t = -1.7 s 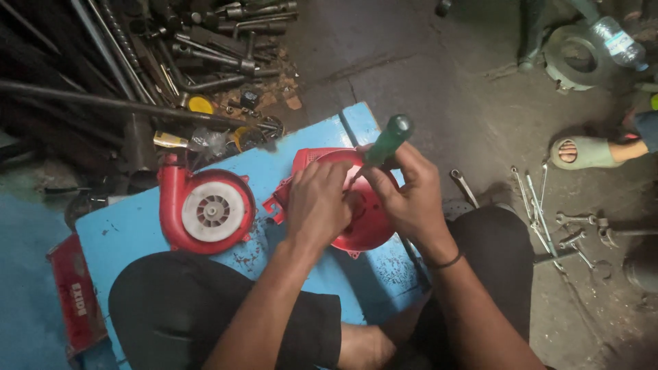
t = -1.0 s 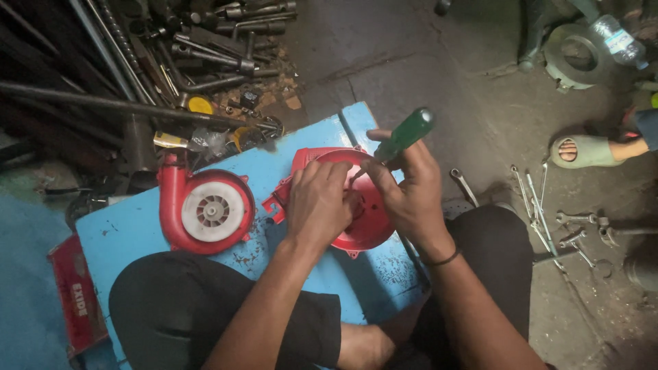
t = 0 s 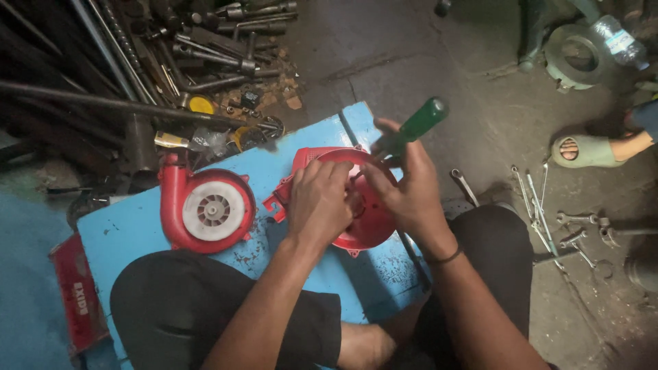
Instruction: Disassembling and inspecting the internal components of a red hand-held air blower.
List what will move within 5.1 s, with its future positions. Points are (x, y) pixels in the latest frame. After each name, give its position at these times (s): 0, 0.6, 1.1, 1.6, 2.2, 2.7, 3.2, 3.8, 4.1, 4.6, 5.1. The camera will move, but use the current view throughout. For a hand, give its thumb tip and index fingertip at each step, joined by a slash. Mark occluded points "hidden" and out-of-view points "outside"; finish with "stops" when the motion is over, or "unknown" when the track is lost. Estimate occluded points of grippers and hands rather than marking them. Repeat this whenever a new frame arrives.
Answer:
green-handled screwdriver with yellow shaft: (392, 145) (400, 140) (414, 136) (436, 142) (436, 157) (437, 159) (435, 160) (420, 157) (420, 158) (416, 160) (413, 169)
left hand: (355, 193)/(349, 180) (356, 192)/(350, 170) (358, 187)/(353, 175) (289, 187)/(289, 173) (285, 231)/(279, 224) (285, 228)/(275, 229) (256, 188)/(254, 186) (274, 250)/(270, 248) (267, 240)/(270, 242) (268, 240)/(269, 239) (262, 201)/(255, 197)
right hand: (369, 164)/(379, 122) (384, 159)/(393, 121) (391, 157)/(402, 118) (406, 161)/(418, 127) (410, 175)/(420, 145) (413, 177)/(421, 146) (410, 174)/(418, 145) (401, 173)/(414, 147) (401, 173)/(413, 148) (396, 175)/(409, 157) (389, 176)/(408, 164)

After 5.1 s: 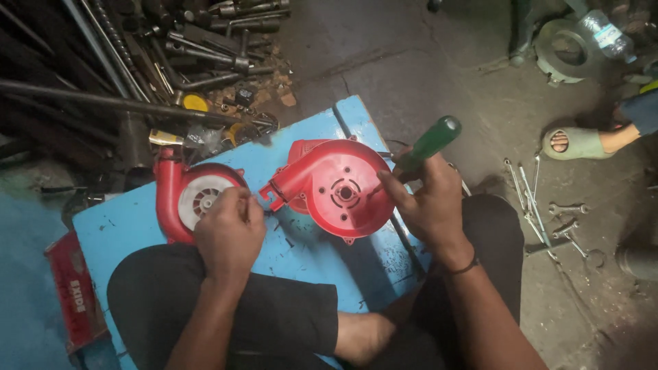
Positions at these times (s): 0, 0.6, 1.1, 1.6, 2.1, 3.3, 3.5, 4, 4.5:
green-handled screwdriver with yellow shaft: (405, 165) (398, 171) (409, 171) (411, 170) (414, 164) (400, 172) (397, 173) (395, 169) (387, 176)
left hand: (256, 200)/(249, 196) (384, 195)/(381, 179) (390, 196)/(387, 199) (390, 196)/(384, 199) (389, 190)/(385, 189) (388, 200)/(384, 201) (385, 204)/(383, 197) (383, 194)/(377, 198) (376, 193)/(371, 190)
right hand: (382, 173)/(400, 161) (383, 184)/(385, 155) (447, 125)/(416, 157) (458, 132)/(419, 148) (451, 151)/(431, 121) (401, 174)/(425, 128) (392, 178)/(426, 143) (393, 175)/(408, 143) (384, 188)/(389, 159)

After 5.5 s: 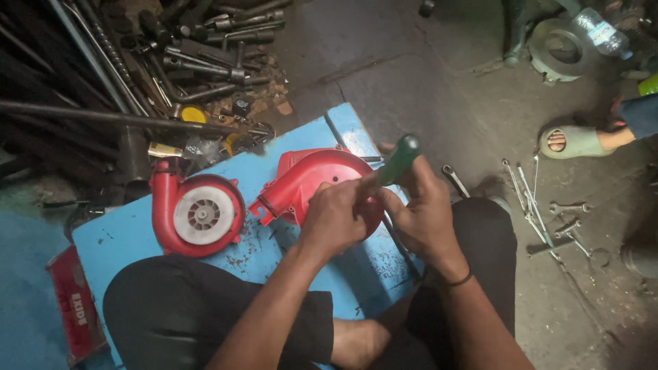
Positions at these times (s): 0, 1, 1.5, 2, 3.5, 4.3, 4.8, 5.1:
green-handled screwdriver with yellow shaft: (382, 177) (379, 179) (385, 177) (379, 180) (486, 154) (463, 156) (455, 162) (456, 163)
left hand: (372, 205)/(376, 181) (367, 199)/(369, 188) (364, 203)/(361, 195) (361, 201)/(361, 197) (370, 209)/(365, 206) (356, 246)/(365, 239) (279, 247)/(276, 248) (272, 235)/(268, 242)
right hand: (374, 191)/(381, 150) (377, 192)/(377, 159) (375, 192)/(378, 156) (371, 196)/(372, 159) (466, 157)/(477, 133) (472, 152)/(466, 132) (449, 161)/(447, 140) (451, 161)/(449, 141)

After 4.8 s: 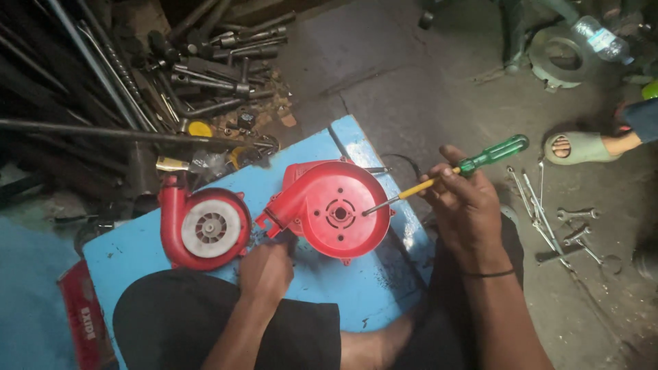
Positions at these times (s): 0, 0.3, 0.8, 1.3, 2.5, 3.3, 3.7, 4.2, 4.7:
green-handled screwdriver with yellow shaft: (454, 172) (456, 172) (461, 169) (374, 182) (316, 192) (313, 192) (313, 188) stops
small metal screw: hidden hidden (239, 224) (256, 227) (259, 224) (264, 224) (262, 226) (260, 225) hidden
left hand: (284, 258)/(281, 260) (277, 246)/(273, 254) (242, 230)/(242, 226) (253, 229)/(252, 223) (259, 230)/(251, 222) (258, 229)/(258, 221) (258, 229)/(258, 221) (257, 227)/(255, 220) (323, 220)/(318, 204)
right hand: (448, 171)/(446, 150) (450, 171)/(448, 151) (480, 160)/(447, 153) (364, 184)/(362, 166) (298, 207)/(302, 180) (299, 206)/(314, 189) (300, 206)/(305, 181) (306, 207)/(305, 163) (305, 204)/(314, 180)

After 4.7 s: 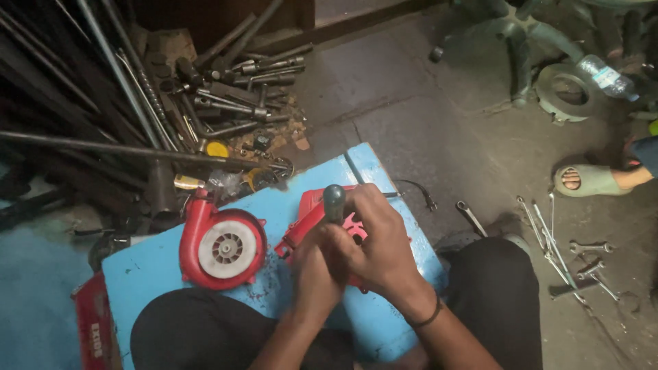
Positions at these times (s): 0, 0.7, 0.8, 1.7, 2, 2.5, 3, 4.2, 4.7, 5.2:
green-handled screwdriver with yellow shaft: (333, 214) (345, 212) (341, 215) (342, 214) (344, 215) (344, 218) (342, 217) (344, 226) (347, 220) (348, 215)
left hand: (343, 243)/(339, 228) (349, 240)/(349, 231) (345, 237)/(346, 225) (345, 238)/(348, 229) (349, 243)/(351, 235) (345, 243)/(344, 229) (345, 242)/(345, 223) (335, 239)/(332, 233) stops
right hand: (330, 229)/(339, 206) (336, 227)/(339, 178) (340, 231)/(337, 179) (334, 229)/(339, 185) (330, 232)/(337, 194) (331, 231)/(337, 192) (335, 235)/(333, 193) (332, 239)/(343, 224) (331, 243)/(332, 219) (341, 235)/(344, 212)

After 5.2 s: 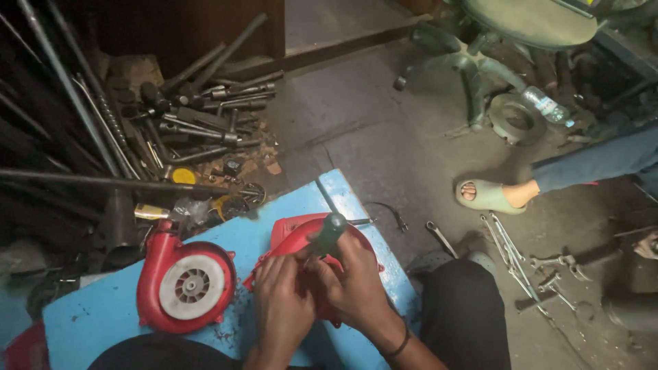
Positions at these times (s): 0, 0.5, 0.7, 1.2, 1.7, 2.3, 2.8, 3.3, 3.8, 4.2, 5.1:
green-handled screwdriver with yellow shaft: (320, 244) (321, 254) (310, 243) (314, 253) (316, 254) (317, 255) (327, 257) (337, 242) (353, 229) (348, 232) (324, 248)
left hand: (307, 275)/(306, 257) (299, 274)/(300, 266) (302, 277)/(301, 260) (305, 277)/(305, 259) (301, 280)/(303, 263) (300, 272)/(301, 259) (306, 273)/(307, 264) (297, 285)/(284, 264) (286, 280)/(272, 263) (281, 273)/(263, 252) (286, 272)/(269, 253)
right hand: (312, 265)/(315, 241) (310, 265)/(307, 246) (312, 266)/(314, 246) (313, 267)/(313, 236) (313, 269)/(312, 242) (310, 273)/(311, 255) (312, 269)/(313, 248) (332, 255)/(330, 229) (335, 249)/(341, 220) (333, 250)/(338, 224) (324, 264)/(312, 252)

